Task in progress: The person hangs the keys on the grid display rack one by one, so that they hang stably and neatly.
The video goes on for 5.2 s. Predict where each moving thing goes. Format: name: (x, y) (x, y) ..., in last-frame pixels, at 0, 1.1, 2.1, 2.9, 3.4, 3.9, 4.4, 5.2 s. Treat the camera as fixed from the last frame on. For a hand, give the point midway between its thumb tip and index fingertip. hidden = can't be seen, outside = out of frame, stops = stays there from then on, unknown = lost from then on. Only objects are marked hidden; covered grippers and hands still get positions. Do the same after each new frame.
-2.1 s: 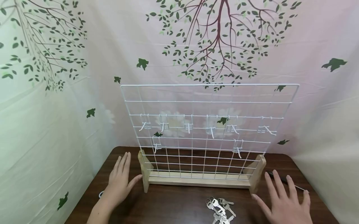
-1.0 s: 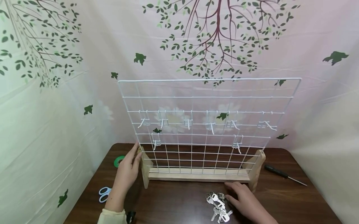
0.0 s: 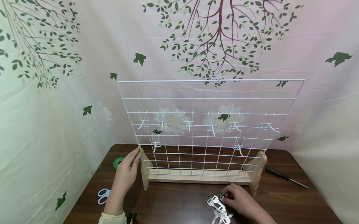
silver key on a ring: hidden (225, 201) (221, 198) (191, 193) (172, 179) (162, 170) (148, 156) (140, 144)
right hand: (226, 201) (226, 202) (222, 199) (188, 189) (171, 174) (160, 162) (146, 147) (140, 135)

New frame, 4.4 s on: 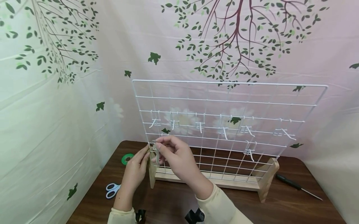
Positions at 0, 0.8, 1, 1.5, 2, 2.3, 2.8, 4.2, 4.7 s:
silver key on a ring: (157, 154) (150, 142) (149, 142) (151, 141) (154, 132) stops
right hand: (157, 145) (152, 133) (152, 132) (154, 131) (161, 137) (174, 156) (219, 172) (224, 205) (224, 204)

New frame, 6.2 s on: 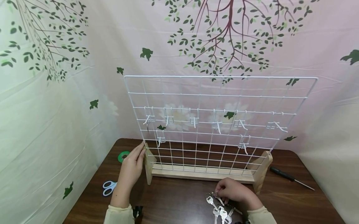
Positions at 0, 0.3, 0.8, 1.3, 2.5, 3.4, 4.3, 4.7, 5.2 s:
silver key on a ring: (219, 199) (219, 198) (218, 193) (208, 187) (185, 172) (164, 162) (159, 156) stops
right hand: (220, 199) (219, 196) (219, 192) (210, 184) (187, 168) (167, 156) (163, 151) stops

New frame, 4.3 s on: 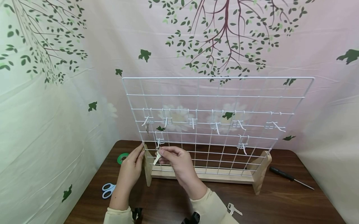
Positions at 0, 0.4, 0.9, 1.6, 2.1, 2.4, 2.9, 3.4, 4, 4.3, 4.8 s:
right hand: (162, 152) (161, 151) (163, 152) (182, 163) (209, 184) (213, 196) (213, 206) (214, 207) (212, 209) (213, 209) (212, 205)

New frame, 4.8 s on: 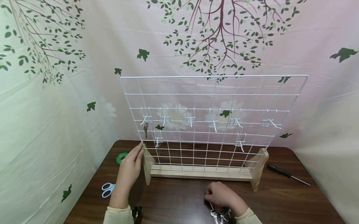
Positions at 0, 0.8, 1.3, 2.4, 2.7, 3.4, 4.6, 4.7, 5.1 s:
silver key on a ring: (211, 203) (196, 187) (184, 170) (162, 140) (162, 138) (166, 130) stops
right hand: (211, 202) (195, 187) (186, 167) (162, 134) (162, 132) (169, 135) (218, 173) (222, 177) (232, 194)

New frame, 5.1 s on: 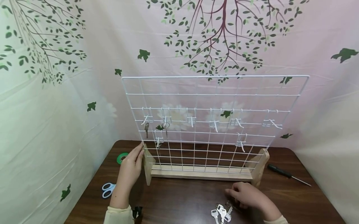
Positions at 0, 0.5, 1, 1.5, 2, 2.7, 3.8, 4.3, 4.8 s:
silver key on a ring: (232, 206) (232, 206) (232, 206) (231, 205) (230, 203) (228, 204) (205, 177) (193, 158) (188, 145)
right hand: (233, 196) (233, 206) (235, 206) (235, 208) (234, 210) (232, 209) (204, 173) (194, 154) (191, 139)

